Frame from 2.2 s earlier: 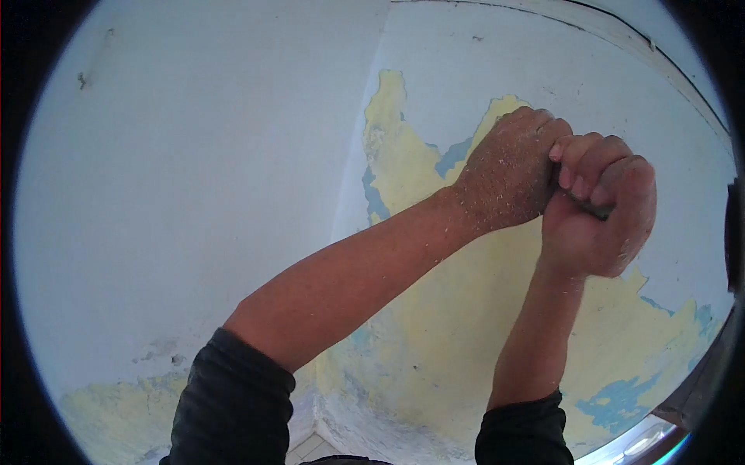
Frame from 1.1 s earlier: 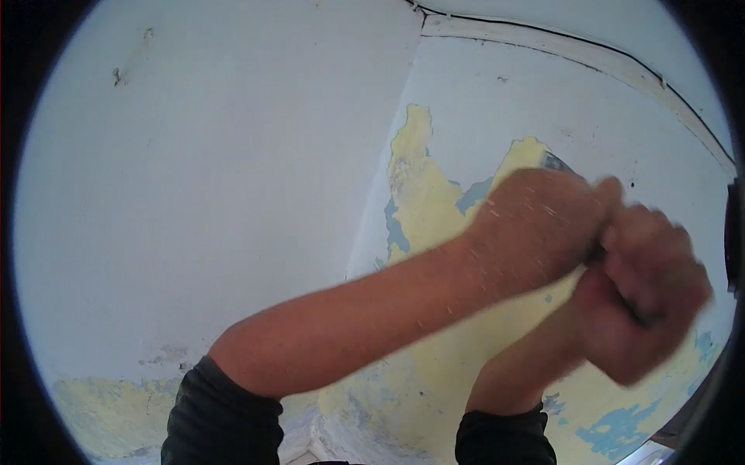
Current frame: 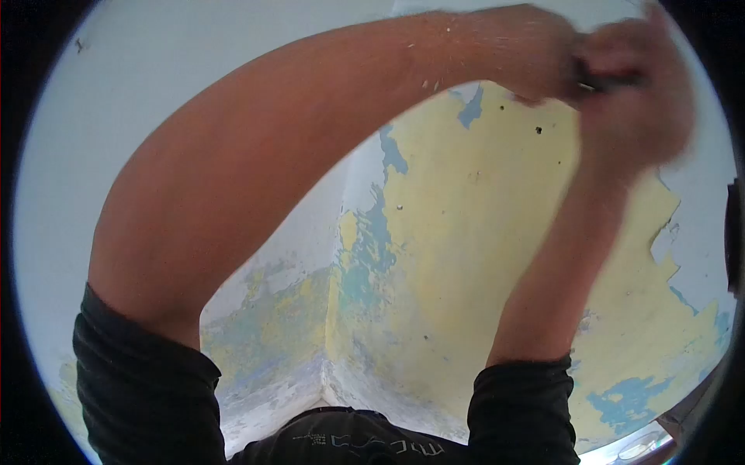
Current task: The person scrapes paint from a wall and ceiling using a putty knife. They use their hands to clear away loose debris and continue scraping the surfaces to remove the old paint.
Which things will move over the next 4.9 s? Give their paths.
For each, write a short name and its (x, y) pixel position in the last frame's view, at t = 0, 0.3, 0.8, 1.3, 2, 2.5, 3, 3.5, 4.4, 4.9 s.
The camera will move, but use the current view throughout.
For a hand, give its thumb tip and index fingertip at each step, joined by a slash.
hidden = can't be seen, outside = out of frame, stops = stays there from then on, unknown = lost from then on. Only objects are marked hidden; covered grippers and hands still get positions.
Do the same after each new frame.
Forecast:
metal putty knife with dark handle: (581, 73) (608, 53) (535, 41) (572, 10) (570, 17) (542, 15) (524, 100) (492, 145) (503, 128) (493, 90)
left hand: (573, 93)/(551, 76) (547, 76)/(535, 62) (512, 68)/(541, 57) (564, 49)/(546, 37) (574, 47)/(534, 44) (529, 52)/(495, 51) (551, 111)/(534, 104) (494, 142)/(487, 136) (562, 148)/(557, 106) (561, 119)/(535, 103)

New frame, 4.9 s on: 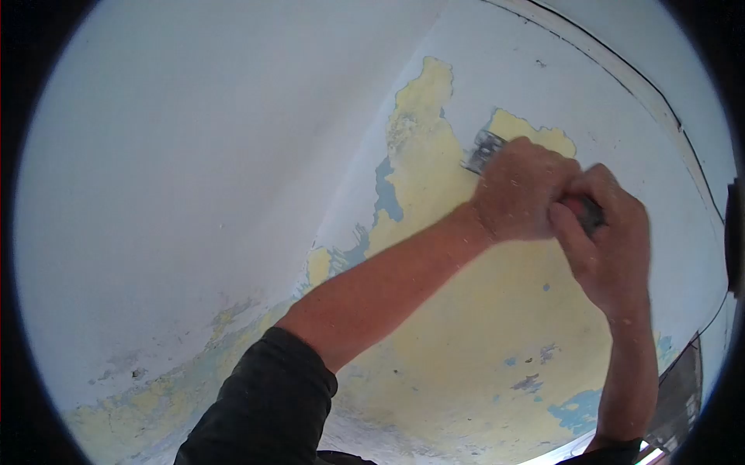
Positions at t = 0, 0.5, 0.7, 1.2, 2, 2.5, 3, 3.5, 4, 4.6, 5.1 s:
metal putty knife with dark handle: (536, 181) (491, 203) (480, 240) (423, 291) (457, 191) (478, 243) (482, 191) (463, 106) (496, 177) (494, 161) (502, 243)
left hand: (575, 213)/(561, 197) (500, 229)/(517, 215) (442, 247)/(444, 227) (441, 276)/(438, 309) (467, 162)/(461, 192) (487, 191)/(480, 220) (485, 158)/(480, 186) (454, 80)/(458, 107) (496, 142)/(491, 167) (493, 128)/(494, 151) (520, 180)/(512, 201)
right hand: (568, 215)/(575, 202) (511, 258)/(513, 230) (471, 299)/(490, 261) (410, 344)/(423, 301) (433, 280)/(441, 241) (446, 296)/(463, 253) (455, 245)/(468, 209) (448, 150)/(450, 124) (463, 223)/(476, 191) (477, 213)/(497, 178) (485, 268)/(494, 236)

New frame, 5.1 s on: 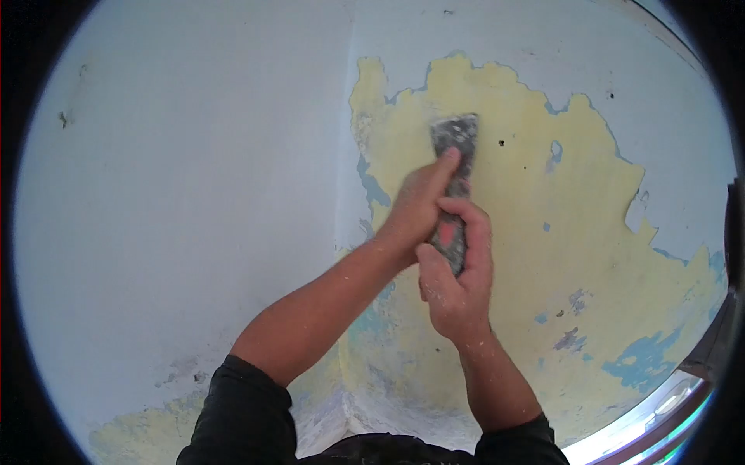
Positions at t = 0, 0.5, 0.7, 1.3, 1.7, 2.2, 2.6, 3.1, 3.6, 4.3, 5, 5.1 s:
metal putty knife with dark handle: (454, 192) (424, 267) (400, 317) (366, 306) (363, 295) (386, 289) (390, 274) (384, 230) (378, 229) (367, 226) (379, 288) (375, 271)
left hand: (452, 128)/(465, 150) (422, 232)/(431, 254) (398, 303)/(405, 323) (364, 276)/(376, 296) (357, 258)/(371, 281) (380, 263)/(399, 290) (384, 235)/(396, 240) (377, 209)/(391, 231) (371, 210)/(390, 232) (361, 202)/(388, 220) (372, 266)/(386, 290) (369, 246)/(383, 273)
right hand: (429, 219)/(436, 188) (403, 313)/(412, 283) (383, 369)/(386, 347) (350, 343)/(352, 319) (346, 337)/(346, 311) (368, 340)/(370, 311) (368, 318)/(368, 287) (371, 289)/(372, 261) (369, 287)/(368, 254) (354, 280)/(351, 243) (363, 341)/(365, 317) (362, 321)/(361, 299)

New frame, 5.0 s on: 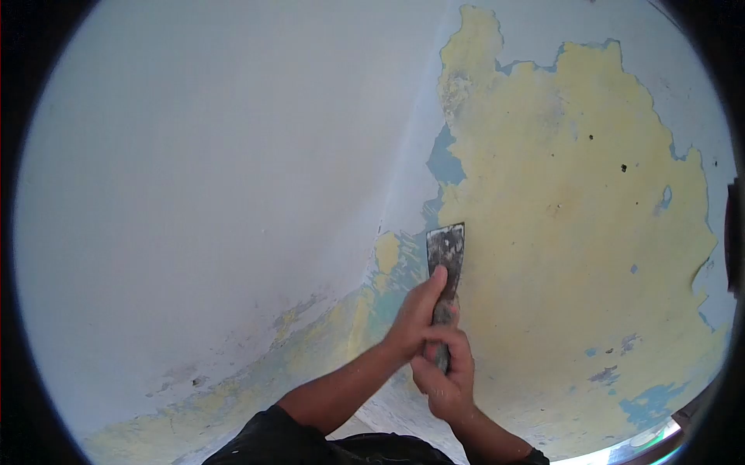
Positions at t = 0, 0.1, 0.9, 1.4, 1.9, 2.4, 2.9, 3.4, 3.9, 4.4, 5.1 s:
metal putty knife with dark handle: (443, 299) (446, 280) (445, 236) (427, 209) (432, 300) (416, 242) (418, 279) (423, 326) (429, 272) (412, 249) (397, 302)
left hand: (438, 269)/(446, 298) (441, 245)/(451, 281) (435, 207)/(450, 232) (419, 170)/(438, 195) (426, 281)/(434, 303) (407, 222)/(424, 249) (417, 258)/(431, 281) (429, 303)/(431, 309) (421, 251)/(437, 269) (413, 220)/(425, 251) (410, 308)/(386, 269)
right hand: (417, 362)/(423, 334) (421, 341)/(425, 315) (420, 302)/(424, 270) (410, 272)/(411, 231) (405, 363)/(409, 338) (404, 307)/(405, 282) (396, 342)/(397, 319) (399, 369)/(398, 346) (408, 329)/(412, 305) (394, 311)/(398, 265) (391, 319)/(383, 302)

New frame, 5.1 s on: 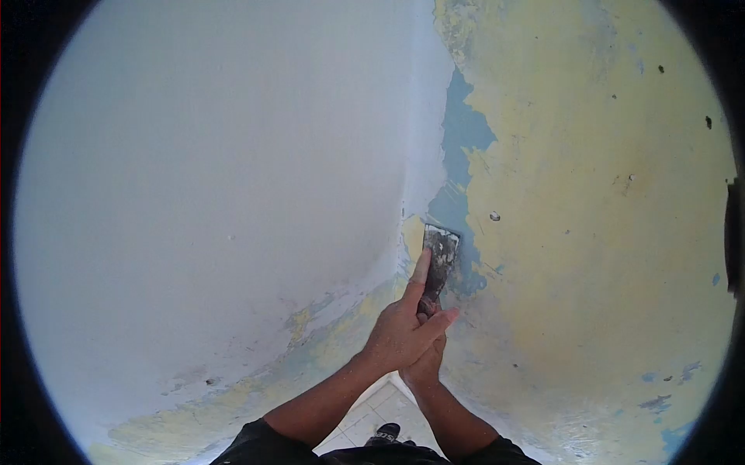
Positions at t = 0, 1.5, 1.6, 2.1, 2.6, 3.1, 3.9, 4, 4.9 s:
metal putty knife with dark handle: (430, 296) (410, 286) (402, 286) (416, 292) (403, 267) (413, 282) (407, 306) (422, 294) (405, 279)
left hand: (441, 307)/(416, 258) (417, 306)/(417, 243) (411, 301)/(414, 236) (429, 305)/(417, 241) (421, 286)/(407, 214) (423, 300)/(415, 229) (417, 312)/(409, 241) (434, 305)/(425, 234) (416, 294)/(400, 230)
right hand: (423, 316)/(415, 295) (386, 314)/(391, 292) (366, 306)/(387, 282) (409, 314)/(410, 293) (387, 290)/(391, 262) (399, 308)/(402, 278) (396, 317)/(399, 291) (411, 308)/(411, 282) (392, 299)/(394, 277)

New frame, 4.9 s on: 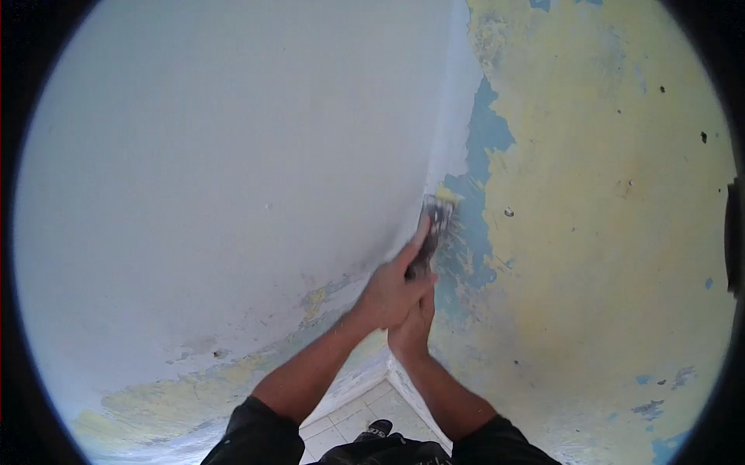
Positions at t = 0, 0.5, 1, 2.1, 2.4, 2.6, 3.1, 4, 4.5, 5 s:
metal putty knife with dark handle: (419, 269) (412, 303) (415, 266) (419, 252) (422, 251) (415, 280) (428, 246) (451, 240) (439, 239) (429, 262)
left hand: (430, 282)/(420, 221) (422, 299)/(422, 246) (429, 276)/(423, 218) (429, 265)/(427, 204) (429, 269)/(429, 210) (422, 287)/(422, 227) (435, 257)/(434, 194) (463, 256)/(456, 185) (463, 257)/(456, 190) (449, 271)/(436, 208)
right hand: (405, 287)/(408, 267) (404, 311)/(404, 293) (402, 282)/(399, 268) (398, 275)/(399, 257) (404, 278)/(406, 261) (405, 290)/(408, 271) (407, 268)/(406, 253) (440, 267)/(431, 249) (427, 271)/(424, 247) (424, 290)/(416, 268)

